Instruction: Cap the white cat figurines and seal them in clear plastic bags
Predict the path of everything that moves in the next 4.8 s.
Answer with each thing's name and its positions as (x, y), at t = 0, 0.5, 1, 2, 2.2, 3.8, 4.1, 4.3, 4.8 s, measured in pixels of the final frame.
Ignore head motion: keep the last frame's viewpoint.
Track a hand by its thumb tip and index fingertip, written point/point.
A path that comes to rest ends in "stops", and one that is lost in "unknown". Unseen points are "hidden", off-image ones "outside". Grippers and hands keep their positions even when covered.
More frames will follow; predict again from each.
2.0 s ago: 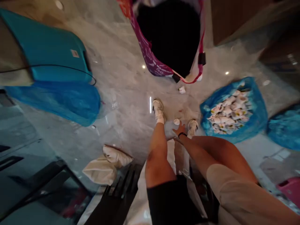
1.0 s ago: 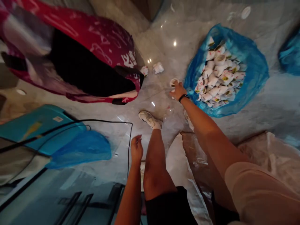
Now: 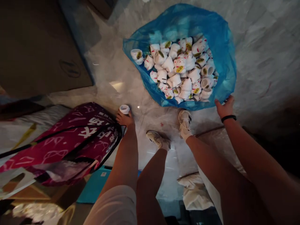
white cat figurine: (124, 110) (148, 102) hidden hidden hidden hidden hidden hidden hidden
left hand: (130, 112)/(120, 113) (154, 105)/(148, 104) unknown

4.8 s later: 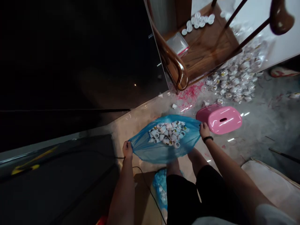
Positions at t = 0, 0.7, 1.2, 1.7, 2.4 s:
blue plastic bag of white cat figurines: (165, 137) (152, 110) (155, 113) stops
right hand: (200, 125)/(200, 129) (179, 104)/(178, 106) (175, 111)/(181, 109) (159, 123)/(166, 122) (183, 119)/(183, 119)

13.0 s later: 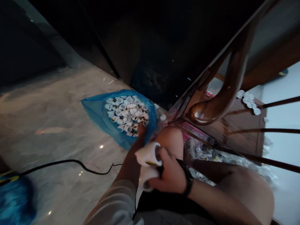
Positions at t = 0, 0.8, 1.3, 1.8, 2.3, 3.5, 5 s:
white cat figurine: (149, 154) (227, 120) (230, 119) (231, 120) (229, 113) stops
white cat figurine: (148, 178) (217, 128) (220, 130) (220, 128) hidden (220, 121) (236, 126)
white cat figurine: hidden (199, 145) (219, 105) stops
white cat figurine: hidden (194, 154) (205, 129) (212, 113) (209, 114) (210, 111) (211, 109)
left hand: (149, 125)/(146, 123) (204, 157)/(202, 139) (225, 113)/(225, 108) (222, 114)/(217, 113) (211, 119)/(216, 110) (209, 116)/(214, 105) (220, 130)/(227, 121)
right hand: (147, 178)/(149, 154) (223, 126)/(225, 118) (227, 129)/(233, 117) (229, 128)/(226, 123) unknown

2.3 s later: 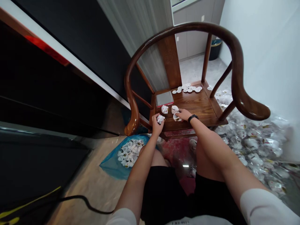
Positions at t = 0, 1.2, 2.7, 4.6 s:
white cat figurine: hidden (168, 118) (180, 113) (182, 104)
left hand: (163, 120)/(159, 114) (158, 121)/(155, 114) (174, 122)/(170, 115) (179, 123)/(171, 113)

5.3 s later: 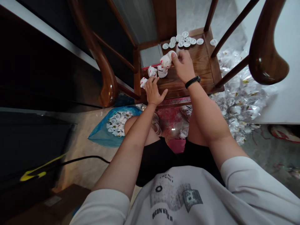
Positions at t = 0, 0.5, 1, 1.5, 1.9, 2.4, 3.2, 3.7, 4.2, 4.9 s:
white cat figurine: (167, 60) (158, 64) (151, 71) (144, 75) (145, 80) (147, 82) (142, 79) (153, 84) (153, 91) (157, 86)
round white cap: hidden hidden hidden (161, 63) (150, 72) (144, 79) (141, 78) (152, 83) (153, 90) (158, 88)
left hand: (168, 90)/(159, 78) (154, 81)/(148, 68) (155, 78)/(153, 68) (158, 84)/(145, 66) (159, 84)/(148, 70) (159, 87)/(155, 75) (151, 79)/(147, 72) (158, 87)/(157, 77) (159, 97)/(159, 90) (163, 93)/(156, 73)
right hand: (172, 52)/(175, 62) (163, 62)/(164, 65) (159, 67)/(154, 64) (161, 65)/(159, 62) (155, 80)/(145, 74) (152, 87)/(139, 81) (150, 89)/(139, 79) (153, 84)/(154, 85) (155, 90)/(154, 92) (158, 95)/(150, 81)

